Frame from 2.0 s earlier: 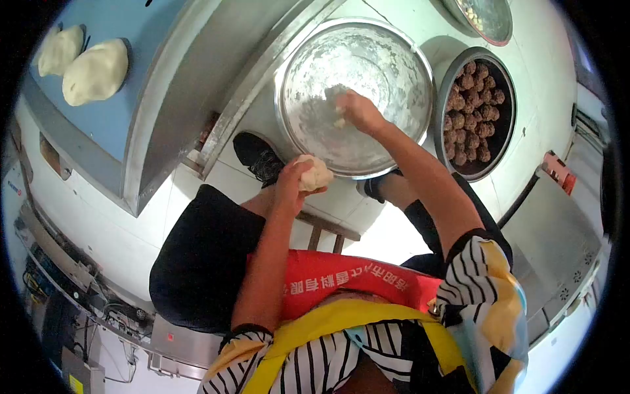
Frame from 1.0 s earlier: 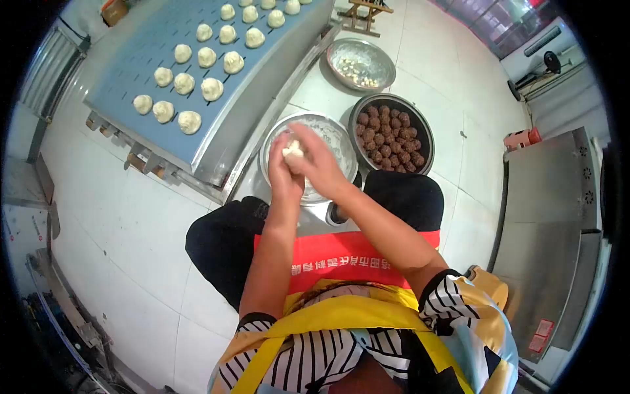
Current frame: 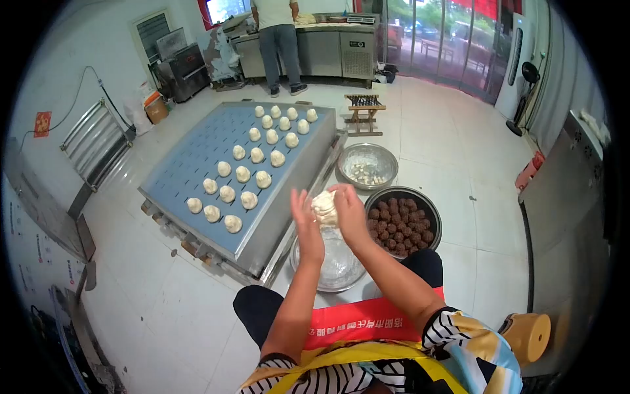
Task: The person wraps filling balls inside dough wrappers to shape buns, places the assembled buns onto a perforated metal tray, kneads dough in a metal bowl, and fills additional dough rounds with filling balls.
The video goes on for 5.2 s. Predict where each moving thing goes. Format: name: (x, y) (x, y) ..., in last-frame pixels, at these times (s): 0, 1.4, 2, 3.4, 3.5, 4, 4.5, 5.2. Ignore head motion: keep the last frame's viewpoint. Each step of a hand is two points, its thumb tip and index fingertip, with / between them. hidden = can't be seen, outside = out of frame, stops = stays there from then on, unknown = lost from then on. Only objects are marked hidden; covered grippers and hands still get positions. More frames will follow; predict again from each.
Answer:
large dough lump: (326, 208) (346, 243) (353, 251) (345, 223) (346, 223) (342, 233) (333, 241) (331, 234)
left hand: (307, 206)/(304, 191) (351, 238)/(348, 231) (358, 247)/(352, 242) (351, 222)/(343, 212) (352, 223)/(345, 213) (343, 230)/(339, 222) (317, 229)/(326, 226) (311, 222)/(333, 214)
right hand: (333, 193)/(329, 190) (356, 221)/(342, 228) (359, 233)/(347, 237) (352, 209)/(338, 212) (353, 209)/(341, 213) (355, 218)/(339, 222) (352, 220)/(343, 218) (335, 232)/(333, 210)

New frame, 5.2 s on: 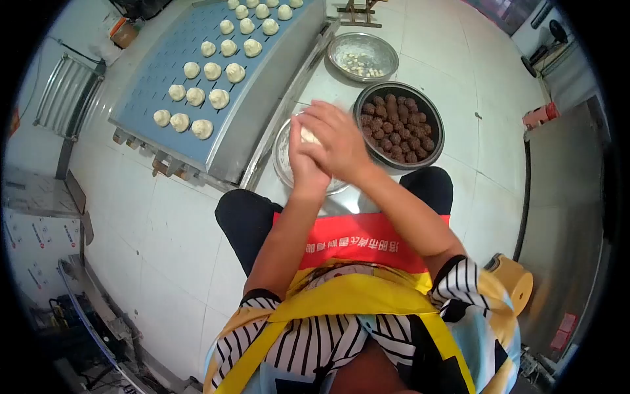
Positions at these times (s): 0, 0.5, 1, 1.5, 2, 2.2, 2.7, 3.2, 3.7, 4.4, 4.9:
large dough lump: (310, 137) (353, 124) (381, 107) (369, 120) (402, 91) (495, 48) hidden (523, 28) (464, 36) (403, 75) (402, 77)
pile of dough scraps: (360, 65) (360, 65) (360, 65) (360, 65) (360, 65) (360, 65) (360, 65) (360, 65) (360, 65) (360, 65) (374, 76)
left hand: (284, 121)/(315, 109) (351, 137)/(337, 102) (303, 126)/(307, 128) (306, 138)/(310, 143) (391, 78)/(406, 83) (489, 36)/(489, 46) unknown
right hand: (315, 136)/(311, 105) (355, 118)/(345, 108) (393, 97)/(377, 96) (380, 110)/(367, 117) (422, 75)/(424, 72) (503, 44)/(491, 45) unknown

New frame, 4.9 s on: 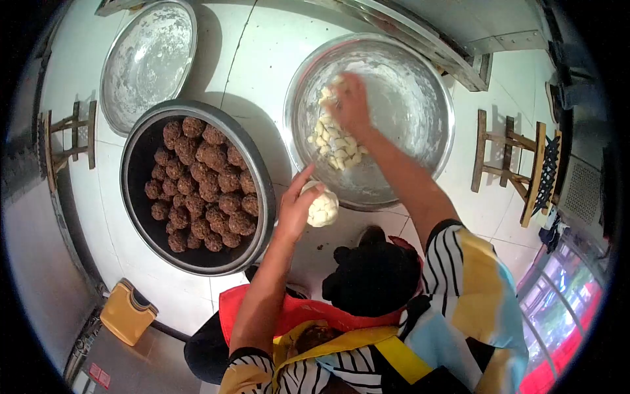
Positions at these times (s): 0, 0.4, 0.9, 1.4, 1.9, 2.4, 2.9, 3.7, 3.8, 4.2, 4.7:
large dough lump: (321, 206) (322, 205) (322, 204) (323, 205) (322, 206) (323, 206) (322, 204) (325, 201) (325, 201) (309, 254) hidden
pile of dough scraps: (335, 136) (341, 147) (342, 150) (353, 159) (331, 157) (371, 152) (363, 168) (388, 158) (388, 157) (374, 210) hidden
left hand: (317, 187)/(309, 166) (319, 188)/(314, 168) (319, 187)/(314, 166) (320, 188)/(316, 169) (318, 188)/(315, 167) (319, 187)/(316, 168) (317, 188)/(313, 169) (318, 183)/(315, 166) (318, 181)/(315, 165) (270, 236)/(317, 181) unknown
right hand: (325, 103)/(335, 81) (372, 167)/(360, 125) (315, 158)/(310, 142) (360, 171)/(345, 157) (334, 166)/(321, 147) (376, 156)/(373, 141) (361, 177)/(345, 165) (390, 164)/(385, 140) (391, 160)/(385, 140) (373, 214)/(365, 162) unknown

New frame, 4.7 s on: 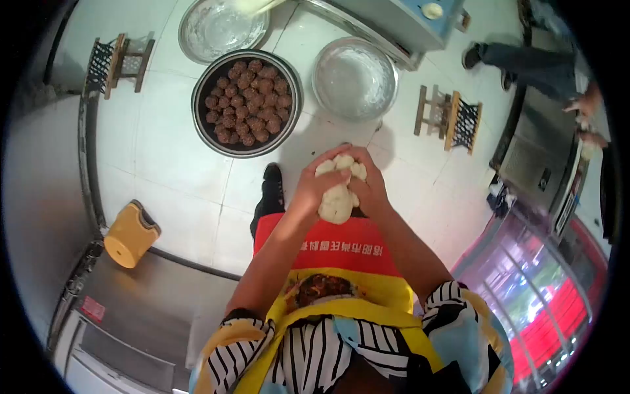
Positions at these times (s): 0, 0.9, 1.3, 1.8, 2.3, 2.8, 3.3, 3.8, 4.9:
large dough lump: (336, 197) (466, 384) (471, 382) (514, 344) (517, 326) (549, 296) (563, 270) (575, 235) hidden
pile of dough scraps: (343, 167) (483, 376) (477, 379) hidden hidden hidden hidden hidden hidden
left hand: (348, 169)/(349, 146) (482, 382)/(492, 368) (472, 383)/(480, 383) (525, 336)/(519, 332) (515, 331)/(521, 331) (549, 298)/(554, 292) (568, 268)/(565, 264) (577, 235)/(577, 231) (590, 170)/(586, 161)
right hand: (346, 180)/(343, 158) (490, 384)/(504, 363) (484, 372)/(485, 372) (517, 351)/(522, 341) (520, 320)/(522, 317) (550, 299)/(553, 291) (564, 271)/(565, 268) (576, 236)/(576, 233) (563, 205)/(564, 205)

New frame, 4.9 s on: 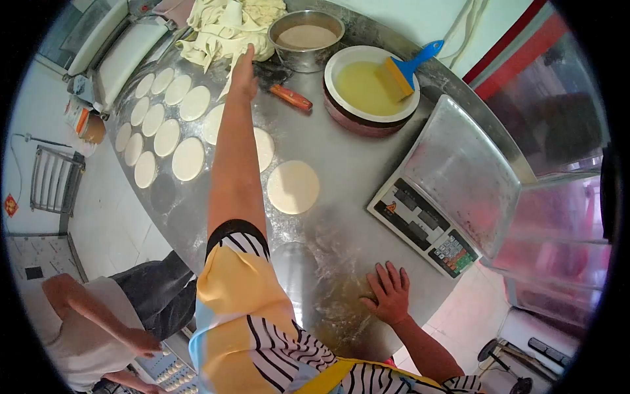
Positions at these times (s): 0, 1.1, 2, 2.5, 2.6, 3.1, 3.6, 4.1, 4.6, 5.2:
left hand: (250, 44)/(246, 53) outside outside outside outside outside outside outside outside outside
right hand: (363, 298)/(372, 277) (380, 340)/(375, 329) outside outside outside outside outside outside outside outside

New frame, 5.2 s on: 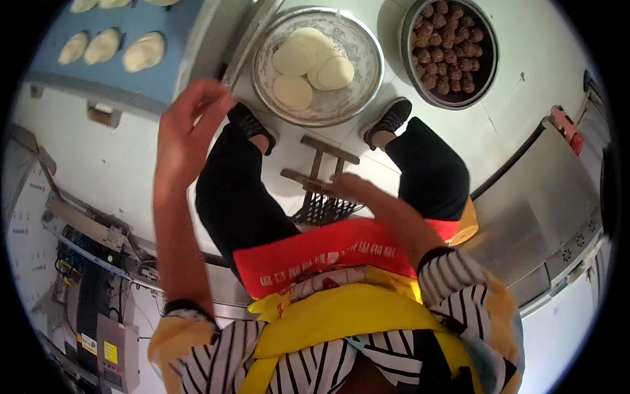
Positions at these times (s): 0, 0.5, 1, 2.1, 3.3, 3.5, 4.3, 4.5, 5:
wooden folding stool with black webbing: (323, 189) (320, 164) (315, 158) stops
round dough wrapper: (294, 57) (294, 57) (294, 57) (306, 47) (364, 64) (382, 85) (391, 136) (389, 144) (326, 80)
left hand: (226, 100)/(230, 94) (270, 101)/(265, 84) (275, 103)/(266, 101) (271, 89)/(261, 79) (299, 59)/(305, 51) (351, 103)/(404, 92) (354, 192)/(386, 190) (317, 182)/(353, 131) (305, 90)/(341, 65)
right hand: (323, 186)/(331, 185) (311, 175)/(316, 176) (343, 143)/(341, 142) (296, 58)/(288, 52) (379, 76)/(371, 62) (406, 119)/(408, 100) (459, 167)/(422, 149) (406, 199)/(409, 141) (478, 73)/(475, 67)

